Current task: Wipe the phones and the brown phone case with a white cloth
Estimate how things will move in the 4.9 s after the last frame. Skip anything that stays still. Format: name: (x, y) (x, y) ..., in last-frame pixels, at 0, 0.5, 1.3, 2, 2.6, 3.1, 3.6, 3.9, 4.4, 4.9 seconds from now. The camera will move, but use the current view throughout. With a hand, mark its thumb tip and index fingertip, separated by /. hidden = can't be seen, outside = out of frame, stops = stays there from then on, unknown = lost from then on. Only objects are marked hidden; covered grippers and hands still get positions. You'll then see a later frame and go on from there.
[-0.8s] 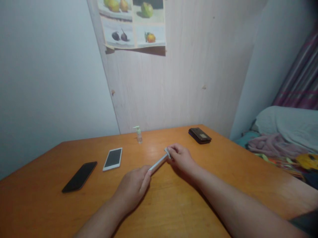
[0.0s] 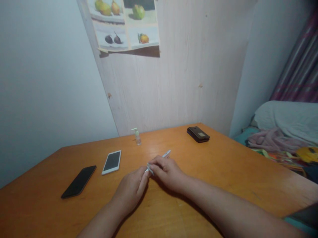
white smartphone: (159, 161) (155, 166) (156, 165) (155, 168) (153, 167) (149, 158) (154, 156) (151, 156) (153, 157) (157, 159)
small white cloth: (150, 169) (166, 153) (144, 163) (163, 152) (166, 154) (169, 154) (164, 157) (161, 158) (164, 154) (165, 149)
left hand: (149, 174)/(152, 176) (144, 167)/(144, 178) (144, 166)/(148, 177) (144, 167)/(147, 178) (141, 167)/(144, 176) (138, 164)/(143, 166) (146, 167)/(149, 166) (144, 167)/(146, 166) (147, 168)/(149, 167) (150, 169)/(153, 168)
right hand: (154, 164)/(151, 166) (168, 150)/(166, 152) (153, 178)/(145, 164) (168, 154)/(162, 154) (165, 158)/(158, 157) (168, 149)/(166, 147) (162, 151)/(162, 155) (161, 150)/(162, 158) (164, 148)/(164, 156) (165, 146)/(166, 155)

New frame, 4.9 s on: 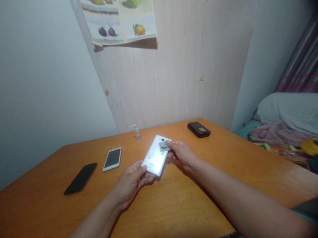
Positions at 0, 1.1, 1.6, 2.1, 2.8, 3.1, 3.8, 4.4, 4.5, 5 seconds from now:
white smartphone: (156, 155) (153, 159) (153, 165) (155, 168) (156, 165) (155, 169) (157, 166) stops
small white cloth: (164, 145) (167, 146) (166, 153) (164, 159) (146, 172) (162, 159) (151, 173) (149, 171) (149, 171) (155, 167)
left hand: (150, 165)/(152, 164) (153, 175)/(146, 158) (151, 177)/(144, 163) (154, 183)/(145, 162) (152, 182)/(145, 159) (154, 183)/(146, 160) (155, 182)/(147, 160) (153, 182)/(145, 156) (153, 181)/(145, 156) (154, 181)/(150, 162)
right hand: (165, 142)/(166, 150) (166, 145)/(163, 149) (167, 149)/(166, 152) (165, 159)/(163, 156) (152, 176)/(150, 167) (159, 164)/(160, 156) (158, 180)/(154, 175) (154, 185)/(147, 179) (155, 184)/(148, 178) (157, 180)/(153, 172)

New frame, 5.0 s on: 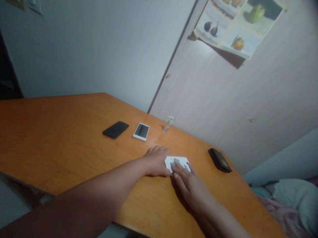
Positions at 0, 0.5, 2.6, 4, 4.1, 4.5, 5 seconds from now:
white smartphone: (178, 164) (177, 164) hidden (231, 186) stops
white smartphone: (141, 132) (141, 132) (141, 132) (143, 132) (146, 134) (175, 159) (176, 164)
small white cloth: (176, 163) (184, 160) (193, 174) (187, 167) (187, 161) (188, 159) (191, 161)
left hand: (169, 173)/(171, 155) (169, 172)/(169, 162) (164, 142)/(163, 137) (145, 139)/(138, 129) (148, 140)/(142, 128) (170, 167)/(168, 146) (171, 179)/(167, 155)
right hand: (174, 174)/(170, 165) (181, 171)/(178, 163) unknown

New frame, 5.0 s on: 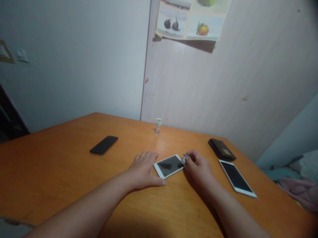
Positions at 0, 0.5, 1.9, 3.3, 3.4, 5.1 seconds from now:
small white cloth: (185, 159) (160, 170) (174, 155) (168, 164) (180, 158) (183, 157)
left hand: (165, 184)/(159, 159) (164, 178)/(156, 168) (165, 181)/(158, 166) (164, 180)/(161, 166) (164, 179)/(161, 167) (161, 157)/(160, 164)
right hand: (187, 157)/(185, 158) (167, 181)/(163, 169) (173, 166)/(172, 156) (174, 180)/(170, 165) (180, 177)/(176, 163) (187, 156)/(181, 153)

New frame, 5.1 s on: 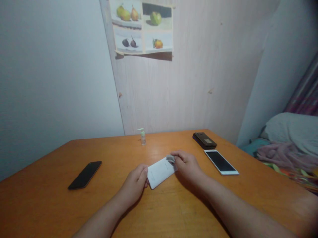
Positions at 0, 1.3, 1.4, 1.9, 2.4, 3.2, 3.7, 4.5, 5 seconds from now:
small white cloth: (171, 160) (163, 162) (159, 166) (157, 177) (162, 181) (152, 184) (151, 179) (175, 169) (164, 177)
left hand: (149, 168)/(151, 175) (158, 192)/(154, 172) (158, 191)/(154, 172) (159, 191)/(153, 177) (158, 191)/(153, 177) (162, 192)/(154, 176) (161, 192)/(155, 172) stops
right hand: (175, 158)/(169, 156) (163, 171)/(161, 165) (161, 174)/(158, 168) (164, 184)/(158, 177) (168, 187)/(166, 185) (160, 189)/(155, 186) (157, 184)/(154, 177) (174, 176)/(176, 178) (166, 178)/(166, 182)

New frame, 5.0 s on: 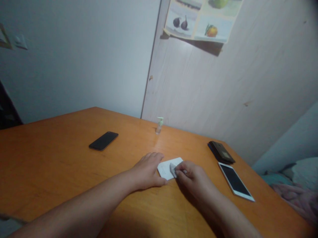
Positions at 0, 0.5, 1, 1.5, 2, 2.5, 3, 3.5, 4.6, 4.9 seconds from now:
white smartphone: (171, 168) (171, 167) (174, 167) (172, 168) (174, 167) (174, 168) (173, 168) (174, 168) (174, 169) (178, 164)
small white cloth: (173, 170) (164, 164) (158, 171) (176, 170) (168, 175) (166, 176) (168, 173) (162, 164) (182, 158) (187, 156)
left hand: (166, 184)/(164, 162) (165, 181)/(165, 163) (166, 180)/(165, 157) (165, 182)/(164, 172) (164, 181)/(163, 173) (162, 181)/(164, 174) (163, 182)/(165, 168) (163, 182)/(167, 161) (166, 182)/(166, 170) (169, 170)/(167, 173)
right hand: (176, 172)/(174, 175) (170, 173)/(164, 171) (164, 179)/(156, 169) (184, 174)/(179, 172) (176, 181)/(172, 181) (174, 181)/(172, 180) (172, 174)/(168, 174) (169, 173)/(161, 166) unknown

